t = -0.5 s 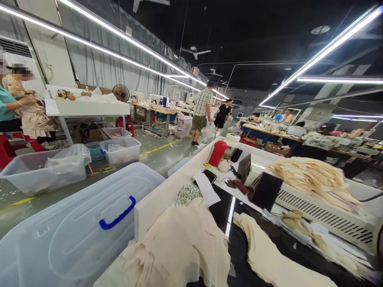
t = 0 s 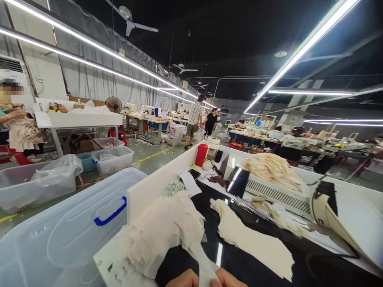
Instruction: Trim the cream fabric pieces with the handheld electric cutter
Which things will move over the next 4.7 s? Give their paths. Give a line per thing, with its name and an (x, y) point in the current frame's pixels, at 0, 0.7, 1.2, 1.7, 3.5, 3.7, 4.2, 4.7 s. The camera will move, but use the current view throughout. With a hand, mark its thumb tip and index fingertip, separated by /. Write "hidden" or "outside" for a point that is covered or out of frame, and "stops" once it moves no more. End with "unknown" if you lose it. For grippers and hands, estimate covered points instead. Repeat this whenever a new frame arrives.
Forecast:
cream fabric piece: hidden outside outside outside (227, 272) (230, 273) (245, 285) (245, 245)

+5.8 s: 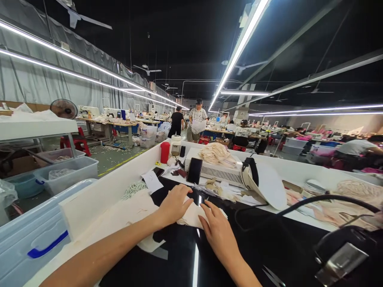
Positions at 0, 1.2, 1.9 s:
left hand: (190, 201)/(191, 195) (134, 206)/(134, 208) (137, 195)/(135, 203)
right hand: (202, 216)/(200, 206) (199, 223)/(198, 213) (198, 227)/(195, 219)

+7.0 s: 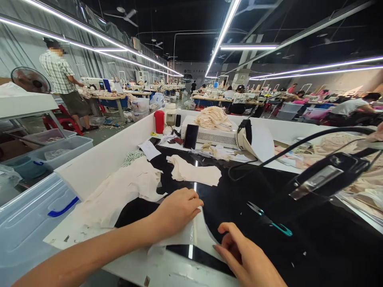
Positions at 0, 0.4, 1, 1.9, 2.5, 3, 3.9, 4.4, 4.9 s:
cream fabric piece: (193, 235) (201, 237) (205, 245) (202, 250) (201, 250) stops
black handheld electric cutter: (320, 180) (320, 180) (293, 180) (246, 169) (247, 172) stops
left hand: (198, 209)/(201, 209) (195, 231)/(201, 235) (201, 225)/(205, 233) (204, 231)/(206, 237) (203, 230)/(207, 234) stops
right hand: (215, 242)/(217, 239) (254, 239)/(258, 240) (267, 183)/(282, 169) (236, 175)/(241, 167) (233, 179)/(239, 167) (233, 178)/(238, 168) (232, 177)/(238, 169) (230, 178)/(239, 171) (227, 176)/(236, 172)

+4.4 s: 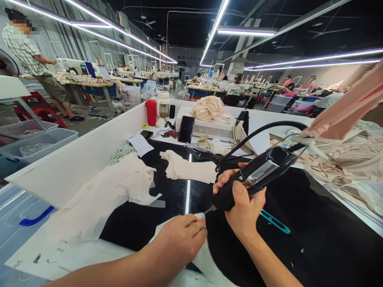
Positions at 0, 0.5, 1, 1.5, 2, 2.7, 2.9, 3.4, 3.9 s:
cream fabric piece: (197, 254) (197, 254) (197, 254) (194, 239) (177, 218) (177, 221) stops
black handheld electric cutter: (255, 176) (252, 176) (248, 175) (256, 174) (293, 189) (314, 216) (312, 217) (331, 233) (328, 232)
left hand: (199, 231)/(202, 231) (198, 230)/(201, 232) (199, 231)/(200, 230) (201, 227)/(198, 229) (210, 241)/(213, 240) (215, 267)/(215, 256) (215, 266)/(216, 255) (215, 265)/(216, 254) (214, 261)/(215, 255)
right hand: (231, 179)/(241, 170) (228, 176)/(237, 171) (225, 178)/(233, 171) (233, 177)/(241, 167) (263, 192)/(270, 180) (286, 225)/(283, 200) (282, 228)/(280, 202) (300, 246)/(291, 212) (291, 241)/(288, 212)

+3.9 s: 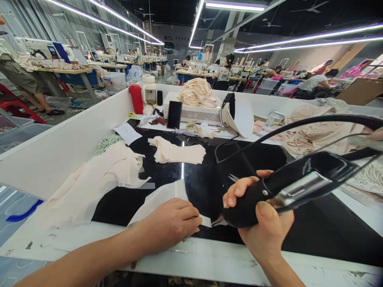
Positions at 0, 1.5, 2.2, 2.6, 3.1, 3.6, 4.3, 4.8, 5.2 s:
cream fabric piece: (168, 201) (171, 201) (170, 200) (170, 201) (175, 198) (178, 224) (178, 217) (175, 217) (174, 218)
black handheld electric cutter: (288, 190) (277, 177) (272, 184) (281, 188) (282, 187) (269, 164) (246, 161) (234, 159) (229, 159)
left hand: (200, 228)/(202, 223) (200, 226)/(195, 229) (199, 225)/(193, 231) (199, 225)/(191, 232) (198, 221)/(200, 221) (182, 211)/(181, 218) (191, 213)/(201, 192) (188, 212)/(195, 193) (186, 209)/(190, 197)
right hand: (256, 198)/(257, 177) (243, 182)/(252, 166) (243, 191)/(248, 172) (248, 193)/(253, 174) (250, 193)/(255, 176) (246, 163)/(256, 155) (228, 162)/(235, 160) (217, 161)/(223, 160) (211, 162)/(217, 160)

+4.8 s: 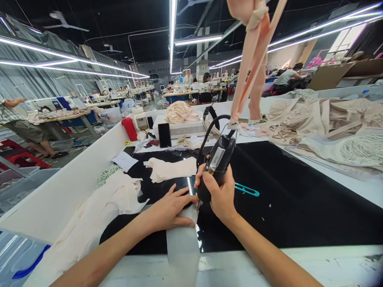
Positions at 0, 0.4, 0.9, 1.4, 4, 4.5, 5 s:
cream fabric piece: (183, 238) (182, 239) (179, 239) (180, 240) hidden hidden (189, 220)
black handheld electric cutter: (216, 166) (212, 167) (216, 165) (214, 166) hidden hidden (232, 172)
left hand: (194, 229)/(197, 207) (192, 227)/(194, 213) stops

